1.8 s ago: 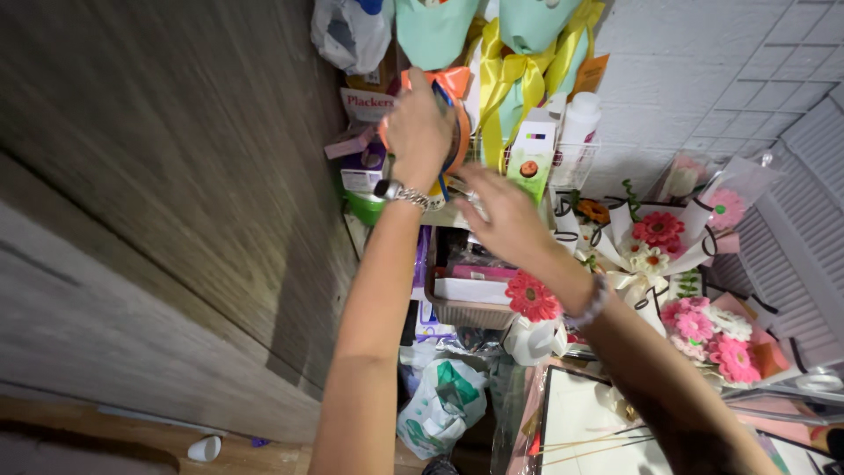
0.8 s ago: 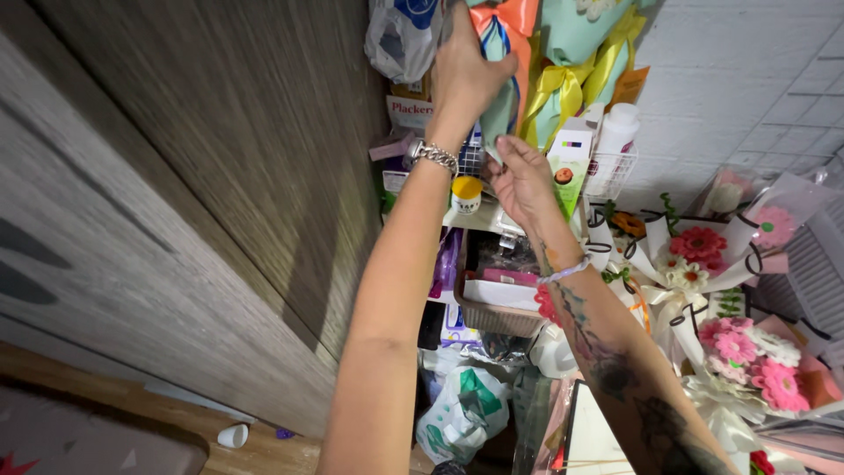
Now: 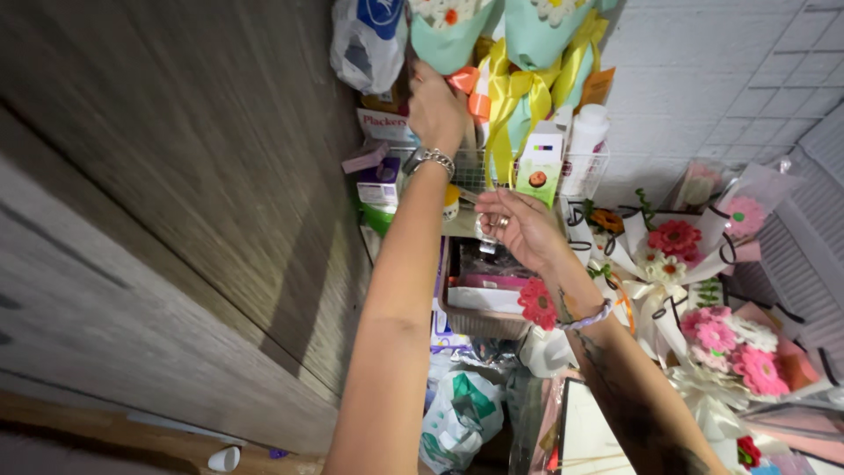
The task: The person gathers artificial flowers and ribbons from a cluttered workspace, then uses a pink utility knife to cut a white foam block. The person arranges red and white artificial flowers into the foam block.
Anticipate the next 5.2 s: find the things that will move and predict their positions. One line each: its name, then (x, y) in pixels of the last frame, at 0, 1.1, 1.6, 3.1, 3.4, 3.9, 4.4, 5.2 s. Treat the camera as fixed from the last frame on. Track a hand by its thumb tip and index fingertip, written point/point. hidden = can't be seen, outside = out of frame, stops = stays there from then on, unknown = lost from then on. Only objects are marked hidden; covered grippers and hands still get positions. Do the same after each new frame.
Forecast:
mint green wrapped bouquet with orange ribbon: (455, 73) (460, 198) (460, 198) hidden hidden hidden hidden hidden
left hand: (461, 92)/(416, 64) (623, 320)/(626, 313) (597, 360)/(598, 352) (524, 406)/(524, 391) (600, 419)/(609, 400) outside outside outside
right hand: (503, 191)/(485, 200) (824, 377)/(798, 362) (770, 363)/(743, 355) (618, 377)/(605, 368) (654, 399)/(640, 383) outside outside outside

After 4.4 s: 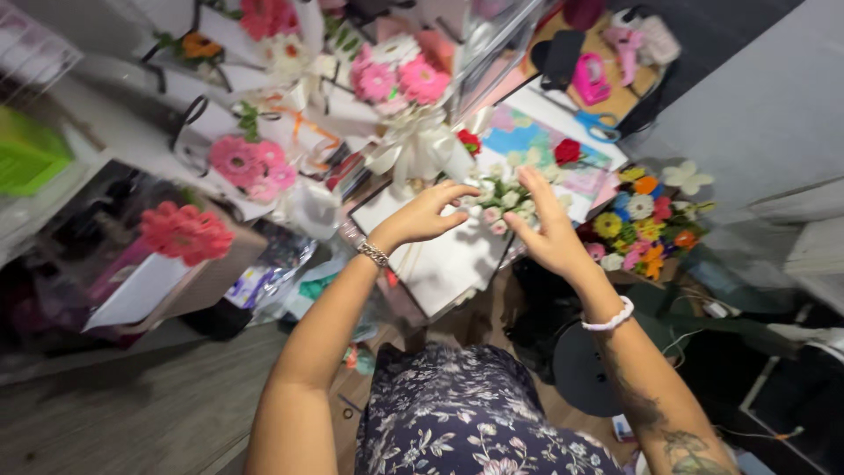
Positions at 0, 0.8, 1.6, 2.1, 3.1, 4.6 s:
mint green wrapped bouquet with orange ribbon: hidden hidden (340, 347) (348, 361) outside outside
left hand: (465, 219)/(477, 194) (368, 358)/(373, 352) (361, 349)/(337, 341) (372, 401)/(371, 393) outside outside
right hand: (507, 219)/(518, 174) (406, 356)/(384, 330) (379, 345)/(375, 321) (360, 342)/(357, 342) (120, 218)/(104, 183) (245, 187)/(214, 160)

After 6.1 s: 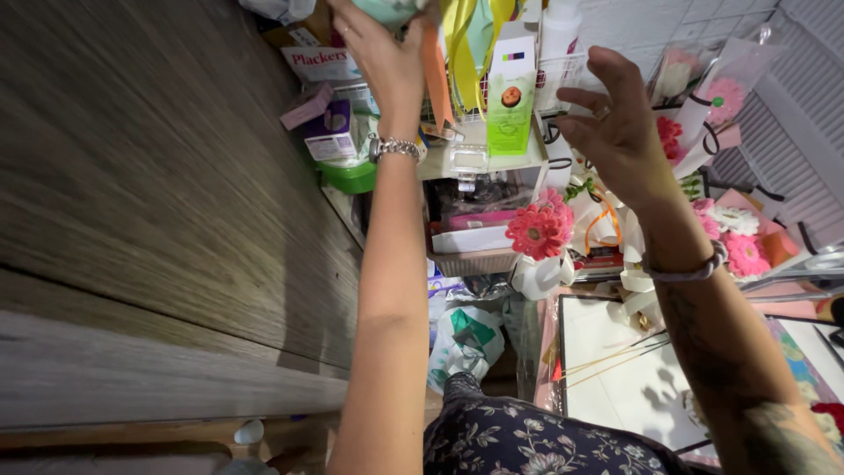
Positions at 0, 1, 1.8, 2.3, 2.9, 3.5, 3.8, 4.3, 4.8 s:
mint green wrapped bouquet with orange ribbon: (402, 20) outside (412, 52) (412, 52) (412, 52) hidden hidden hidden hidden
left hand: (420, 20)/outside outside (493, 54)/(443, 21) (717, 241)/(718, 227) (649, 286)/(633, 274) (662, 287)/(640, 268) (676, 294)/(649, 268) (715, 351)/(723, 335) (796, 368)/(812, 358)
right hand: (565, 133)/(595, 63) (568, 126)/(591, 53) (646, 149)/(682, 76) (827, 284)/(840, 254) (773, 293)/(769, 288) (761, 303)/(756, 287) (778, 303)/(776, 278) outside outside

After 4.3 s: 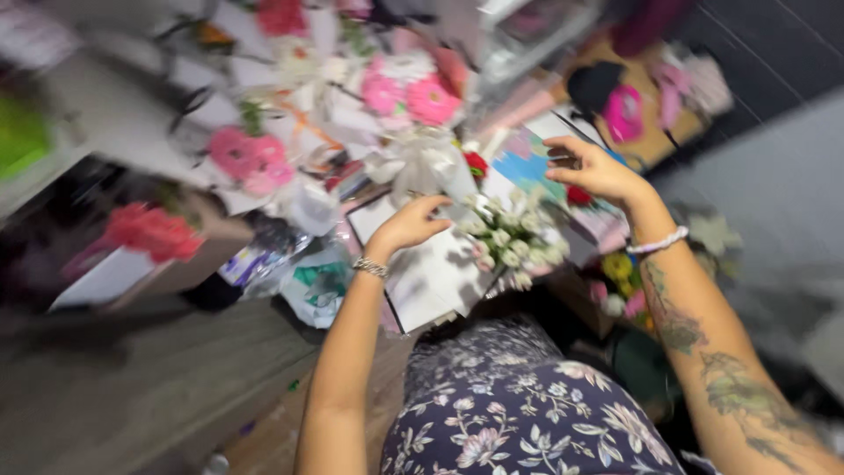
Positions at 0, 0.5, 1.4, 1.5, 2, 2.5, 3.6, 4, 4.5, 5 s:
single red rose: (579, 195) (579, 195) (573, 165) (586, 150) (585, 128) (556, 147) (515, 160) (549, 157) hidden hidden
bunch of red roses: (473, 166) (473, 166) (473, 166) (473, 166) (473, 166) (473, 166) (416, 232) (428, 188) (569, 121) (542, 121)
left hand: (452, 221)/(452, 199) (491, 209)/(499, 188) (545, 170)/(552, 151) (556, 167)/(561, 149) (458, 162)/(463, 147) (437, 217)/(433, 191) (380, 255)/(380, 258) (372, 241)/(377, 238) (466, 188)/(472, 185) (424, 159)/(388, 152)
right hand: (550, 174)/(542, 146) (610, 217)/(620, 180) (568, 178)/(576, 152) (580, 166)/(592, 133) (577, 154)/(570, 133) (544, 167)/(541, 162) (507, 179)/(502, 174) (517, 167)/(513, 160) (517, 151)/(511, 157) (506, 162)/(495, 167)

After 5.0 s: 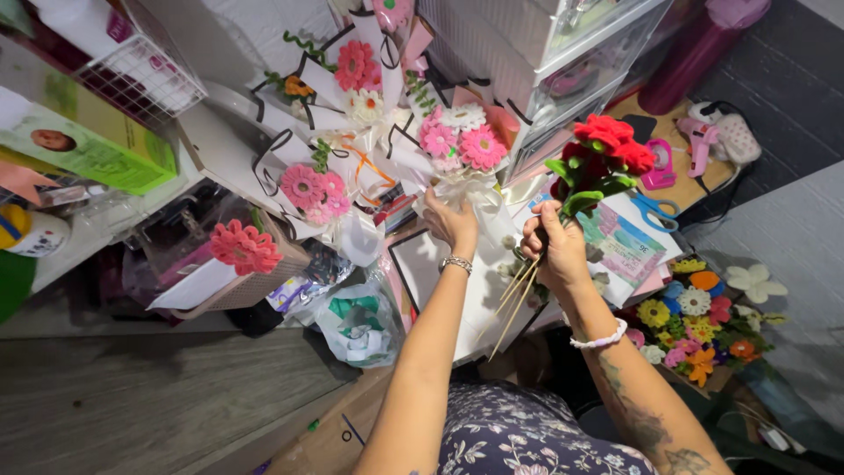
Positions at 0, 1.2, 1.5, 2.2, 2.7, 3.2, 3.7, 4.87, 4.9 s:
bunch of red roses: (593, 169) (583, 176) (579, 179) (528, 195) (520, 189) (519, 183) (545, 151) (529, 137) (527, 137)
pink and white daisy bouquet in white wrap: (462, 149) (451, 161) (439, 168) (302, 98) outside (298, 47) stops
left hand: (465, 202)/(431, 194) (464, 208)/(449, 187) (451, 218)/(437, 195) (333, 163)/(318, 144) (275, 82)/(255, 71) (275, 91)/(242, 64) (383, 140)/(331, 109) (535, 346)/(535, 349) (531, 342)/(532, 345)
right hand: (551, 206)/(540, 211) (548, 213)/(537, 219) (543, 213)/(534, 219) (495, 219)/(491, 221) (489, 218)/(483, 222) (493, 217)/(485, 221) (508, 194)/(499, 201) (548, 167)/(546, 170) (548, 166)/(546, 169)

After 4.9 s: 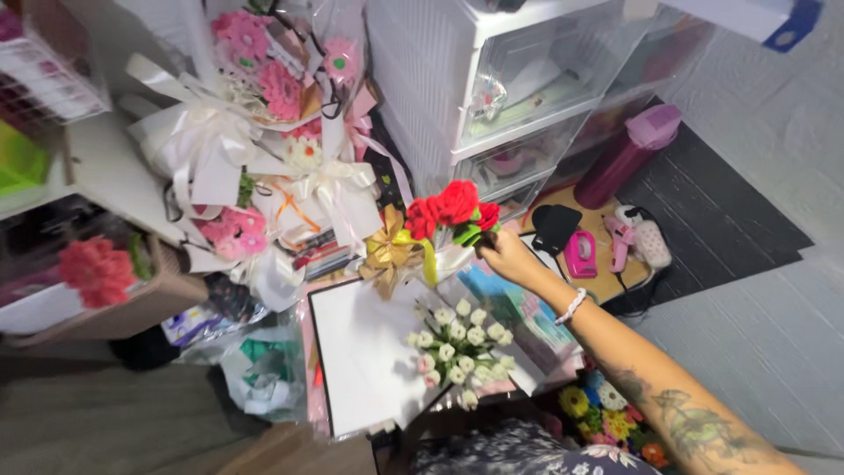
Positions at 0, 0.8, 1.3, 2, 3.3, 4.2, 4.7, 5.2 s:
bunch of red roses: (455, 218) (466, 213) (504, 241) (581, 291) (566, 310) (510, 295) (489, 299) (432, 315)
bunch of white tulips: (460, 347) (460, 347) (460, 347) (460, 347) (417, 316) (410, 328) (324, 306) (367, 308)
left hand: (434, 437)/(436, 441) (375, 406)/(380, 400) (376, 383)/(382, 373) (399, 410)/(392, 395) (430, 362)/(420, 343) (429, 359)/(413, 344) (370, 349)/(362, 339) (373, 355)/(377, 334)
right hand: (481, 251)/(479, 253) (465, 237)/(463, 235) (508, 265)/(505, 261) (567, 331)/(565, 332) (543, 344)/(542, 339) (500, 320)/(499, 319) (463, 327)/(467, 329) (408, 345)/(410, 337)

